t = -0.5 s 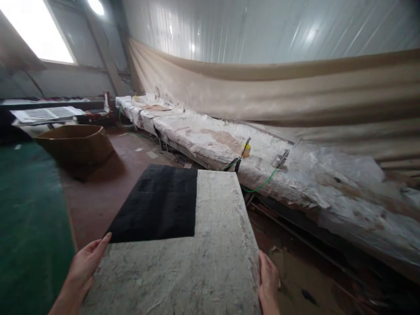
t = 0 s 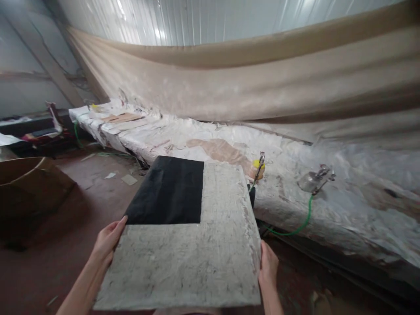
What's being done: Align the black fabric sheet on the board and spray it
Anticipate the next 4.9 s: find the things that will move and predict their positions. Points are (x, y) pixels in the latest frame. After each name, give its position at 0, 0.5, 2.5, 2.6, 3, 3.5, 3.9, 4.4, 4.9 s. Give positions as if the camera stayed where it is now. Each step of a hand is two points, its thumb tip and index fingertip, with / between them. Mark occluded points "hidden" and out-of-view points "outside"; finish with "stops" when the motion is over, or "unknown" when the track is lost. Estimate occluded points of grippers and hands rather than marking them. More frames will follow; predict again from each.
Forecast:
off-white rectangular board: (194, 223) (204, 171) (208, 166) stops
black fabric sheet: (171, 190) (196, 155) (207, 154) stops
spray gun with yellow-lidded cup: (259, 168) (259, 168) (237, 177) (223, 179) (200, 173) stops
left hand: (129, 219)/(128, 225) (175, 163)/(173, 167) (204, 172)/(208, 169) (205, 172)/(209, 169) stops

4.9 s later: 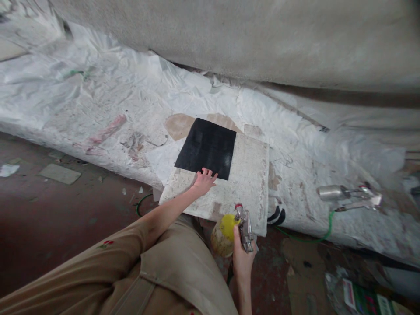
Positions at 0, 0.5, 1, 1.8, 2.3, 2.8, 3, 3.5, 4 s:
spray gun with yellow-lidded cup: (236, 230) (237, 226) (236, 222) (238, 211) (235, 204) (235, 200) (229, 197) (221, 195) (215, 192)
right hand: (234, 228)/(235, 226) (236, 225)/(238, 221) (235, 222)/(237, 218) (239, 208)/(242, 204) (235, 200)/(238, 198) (234, 195)/(238, 194) (228, 193)/(232, 192) (219, 193)/(222, 192) (213, 193)/(216, 192)

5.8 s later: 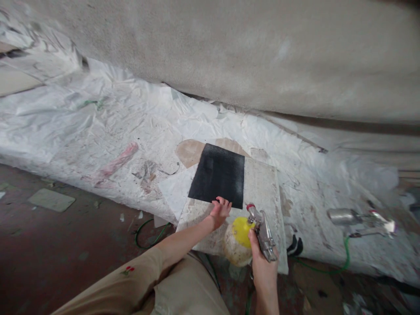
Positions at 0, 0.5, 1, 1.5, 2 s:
spray gun with yellow-lidded cup: (250, 234) (249, 237) (235, 237) (242, 241) (241, 239)
right hand: (250, 231)/(250, 227) (248, 234)/(249, 231) (235, 237)/(232, 236) (241, 240)/(240, 237) (240, 238)/(239, 234)

